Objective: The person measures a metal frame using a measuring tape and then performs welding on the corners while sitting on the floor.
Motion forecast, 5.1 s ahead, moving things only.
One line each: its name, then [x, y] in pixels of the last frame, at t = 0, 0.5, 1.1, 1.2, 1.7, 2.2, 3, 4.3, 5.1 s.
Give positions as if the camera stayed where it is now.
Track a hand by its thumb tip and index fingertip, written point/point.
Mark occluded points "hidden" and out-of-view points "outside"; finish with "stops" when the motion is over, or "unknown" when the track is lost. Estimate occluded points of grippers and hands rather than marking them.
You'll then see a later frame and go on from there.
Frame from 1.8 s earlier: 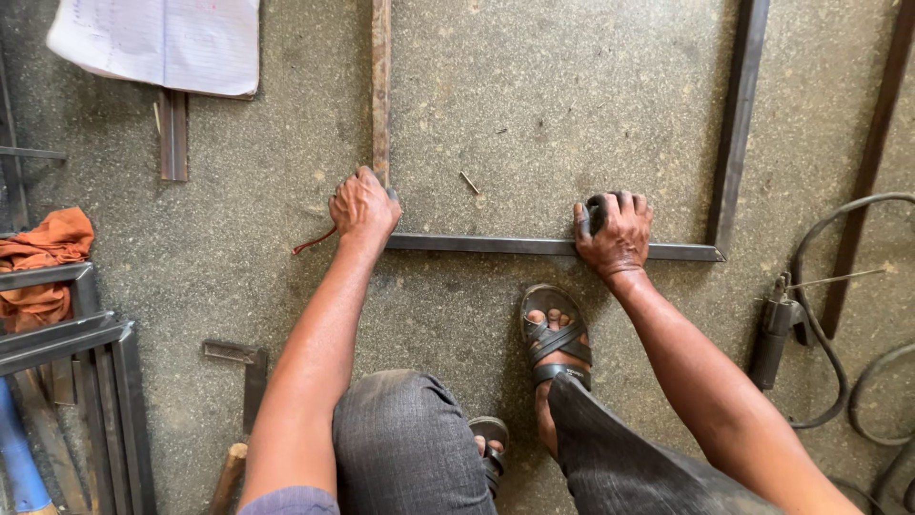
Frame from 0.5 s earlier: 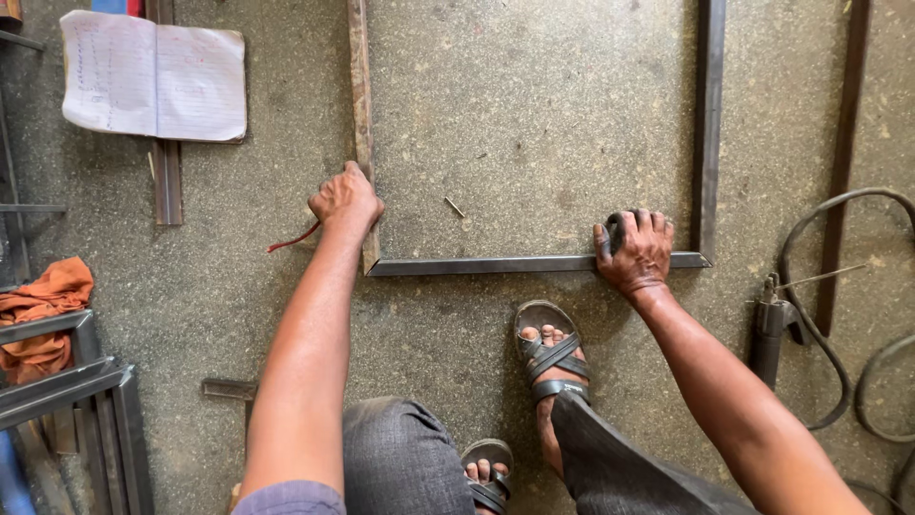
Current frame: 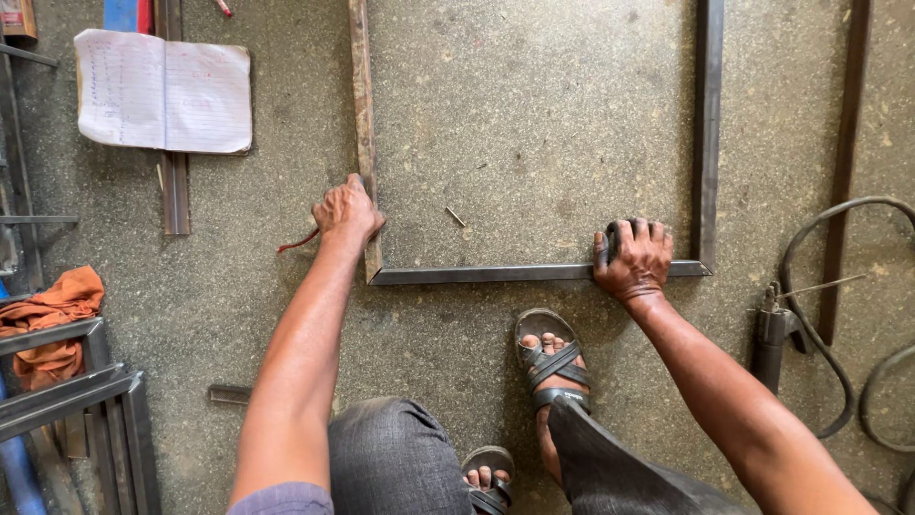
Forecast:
blue tape measure with red strap: [322, 229] [318, 225] [319, 221] [314, 225] hidden hidden [278, 60] [291, 331] [341, 258]
left hand: [369, 216]/[356, 194] [376, 218]/[354, 196] [383, 218]/[354, 187] [384, 212]/[351, 180] [378, 118]/[334, 75] [378, 42]/[325, 23] [371, 29]/[321, 38] [329, 321]/[311, 303] [360, 253]/[350, 266]
right hand: [601, 234]/[619, 226] [602, 232]/[616, 235] [598, 231]/[616, 231] [605, 225]/[623, 224] [605, 214]/[634, 179] [600, 219]/[627, 176] [606, 215]/[627, 175] outside [505, 57]/[496, 70]

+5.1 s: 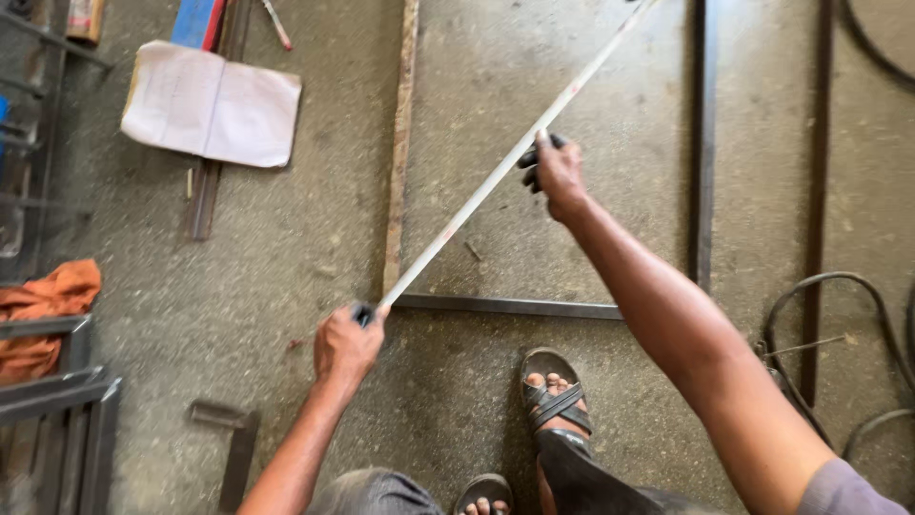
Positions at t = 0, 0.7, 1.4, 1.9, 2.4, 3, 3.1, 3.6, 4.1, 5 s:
blue tape measure with red strap: [362, 316] [355, 300] [353, 299] [351, 301] [361, 303] [568, 346] [593, 355] [707, 327] [716, 323] [724, 329]
left hand: [381, 312]/[368, 324] [370, 297]/[361, 309] [366, 298]/[357, 305] [367, 299]/[357, 308] [377, 302]/[365, 310] [576, 348]/[561, 356] [598, 354]/[581, 361] [537, 303]/[542, 298] [545, 310]/[537, 287] [542, 315]/[529, 290]
right hand: [538, 137]/[527, 147] [535, 236]/[538, 232] [532, 257]/[541, 249] [531, 260]/[541, 253] [532, 263]/[542, 256] [565, 362]/[570, 328] [590, 366]/[593, 337] [693, 328]/[705, 319] [706, 330]/[720, 318] [731, 326]/[729, 321]

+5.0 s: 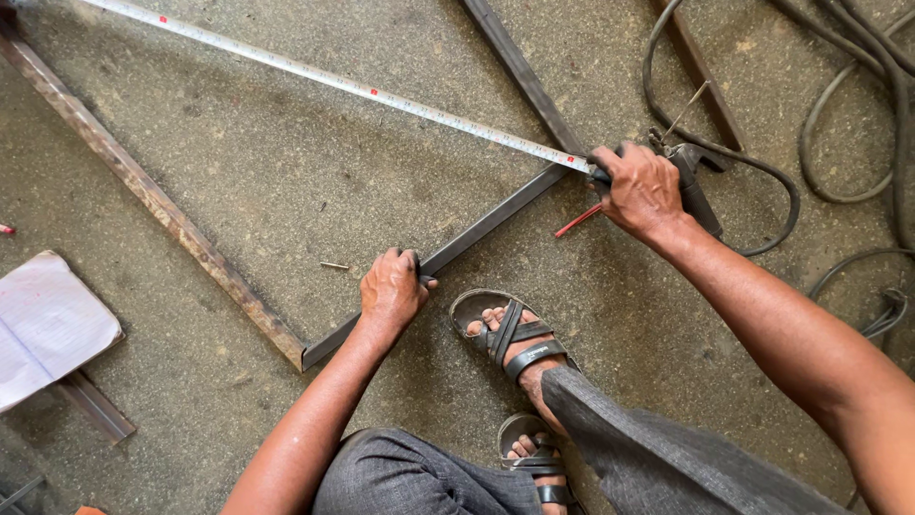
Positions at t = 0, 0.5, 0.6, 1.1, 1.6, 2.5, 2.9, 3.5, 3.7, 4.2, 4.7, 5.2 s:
blue tape measure with red strap: [600, 175] [598, 173] [597, 174] [598, 174] [601, 174] [605, 171] [605, 171] [605, 169] [606, 167] [459, 286] [334, 353] [297, 438]
left hand: [436, 284]/[409, 271] [436, 287]/[409, 275] [435, 288]/[408, 276] [437, 287]/[409, 278] [438, 289]/[409, 281] [437, 289]/[409, 281] [437, 290]/[408, 281] [438, 291]/[410, 282] [437, 291]/[409, 282] [436, 291]/[436, 293] [332, 347]/[337, 343] [300, 432]/[299, 437]
right hand: [604, 168]/[601, 163] [595, 175]/[598, 170] [594, 179]/[597, 171] [594, 179]/[596, 172] [597, 180]/[598, 171] [599, 178]/[605, 167] [600, 178]/[604, 165] [600, 177]/[603, 162] [603, 175]/[604, 160] [453, 299]/[456, 272] [388, 369]/[371, 327] [417, 310]/[398, 282]

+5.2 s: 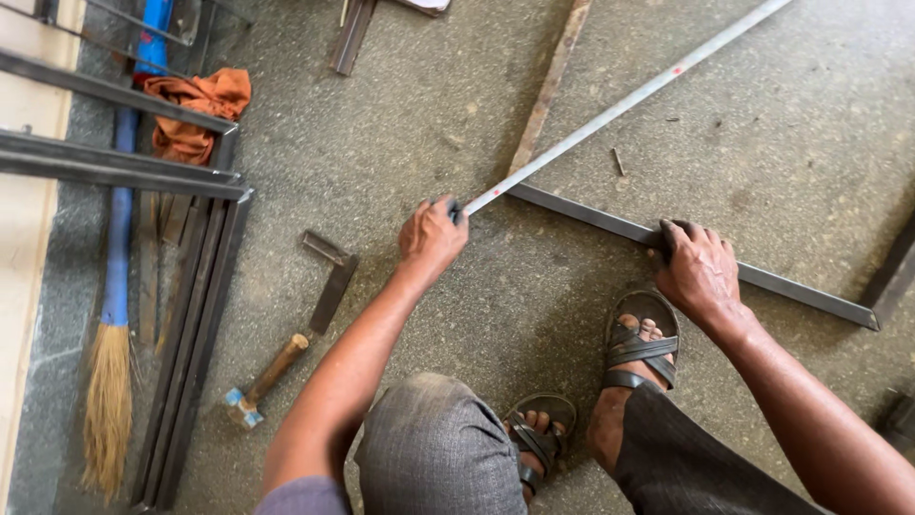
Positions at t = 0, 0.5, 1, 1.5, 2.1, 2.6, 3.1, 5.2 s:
blue tape measure with red strap: [455, 213] [461, 203] [464, 202] [465, 202] [468, 202] [547, 280] [562, 276] [476, 302]
black welding electrode holder: [898, 418] [898, 418] [898, 418] [898, 418] [898, 418] [898, 418] [898, 418] outside
left hand: [465, 213]/[453, 214] [470, 206]/[460, 205] [474, 204]/[464, 203] [473, 205]/[463, 204] [478, 203]/[467, 203] [554, 282]/[547, 280] [578, 272]/[561, 272] [765, 428]/[807, 432]
right hand: [652, 255]/[666, 221] [649, 253]/[658, 226] [651, 249]/[660, 224] [651, 248]/[661, 224] [655, 247]/[665, 225] [686, 192]/[663, 201] [614, 241]/[600, 250] outside

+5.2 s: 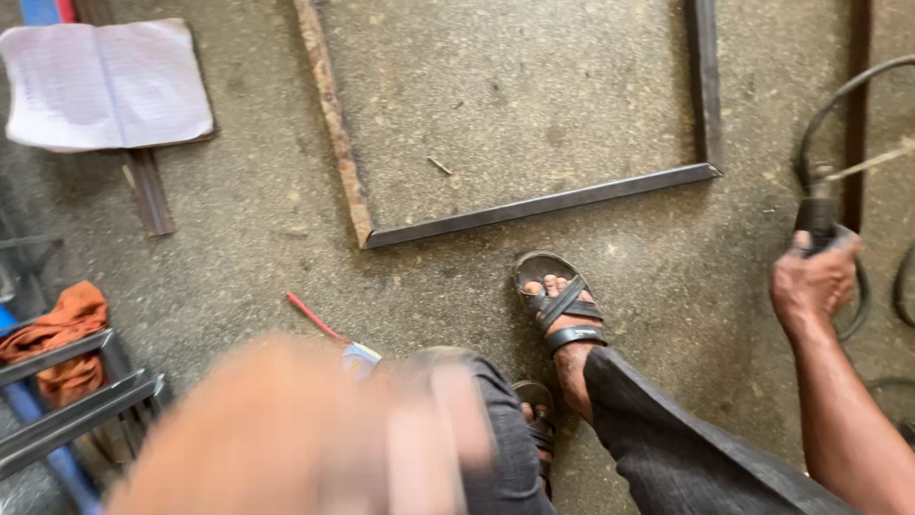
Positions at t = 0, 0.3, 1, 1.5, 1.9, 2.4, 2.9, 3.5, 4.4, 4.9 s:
black welding electrode holder: [816, 226] [796, 201] [477, 250] [414, 268] [417, 271] [417, 270] [413, 271] [402, 275] stops
left hand: [466, 416]/[474, 412] [346, 103]/[323, 104] [359, 143]/[325, 129] [353, 141]/[327, 136] [351, 138]/[331, 139] [351, 141]/[330, 138] [340, 139]/[327, 135] [350, 141]/[324, 134] [355, 137]/[329, 126] [330, 138]/[329, 131]
right hand: [800, 239]/[836, 238] [776, 221]/[783, 223] [484, 311]/[488, 209] [453, 313]/[416, 231] [453, 312]/[416, 232] [455, 311]/[415, 234] [449, 311]/[414, 236] [437, 314]/[401, 239] stops

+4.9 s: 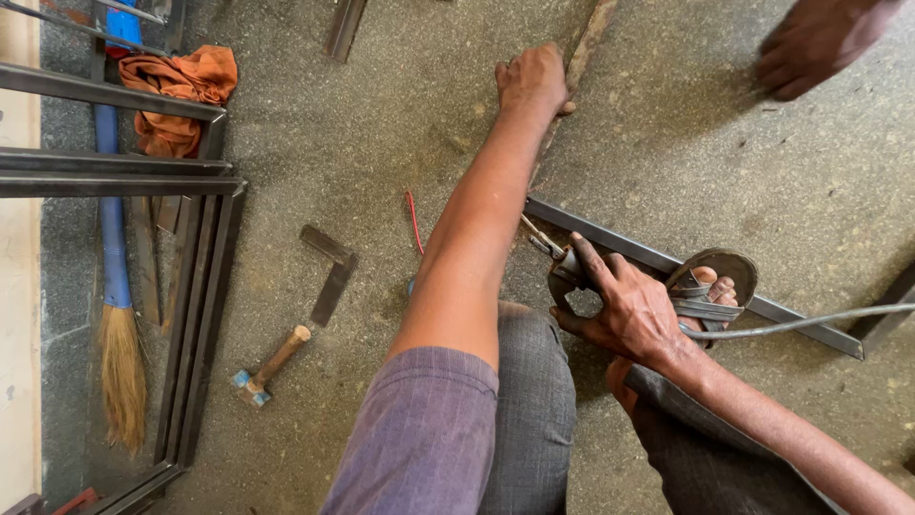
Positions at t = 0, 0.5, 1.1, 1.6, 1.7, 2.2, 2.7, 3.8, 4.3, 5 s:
left hand: [548, 80]/[551, 72] [559, 85]/[547, 74] [564, 90]/[544, 75] [566, 93]/[544, 75] [566, 96]/[544, 76] [556, 91]/[549, 81] [567, 102]/[543, 82] [561, 97]/[544, 80] [562, 99]/[542, 81] [568, 102]/[543, 82]

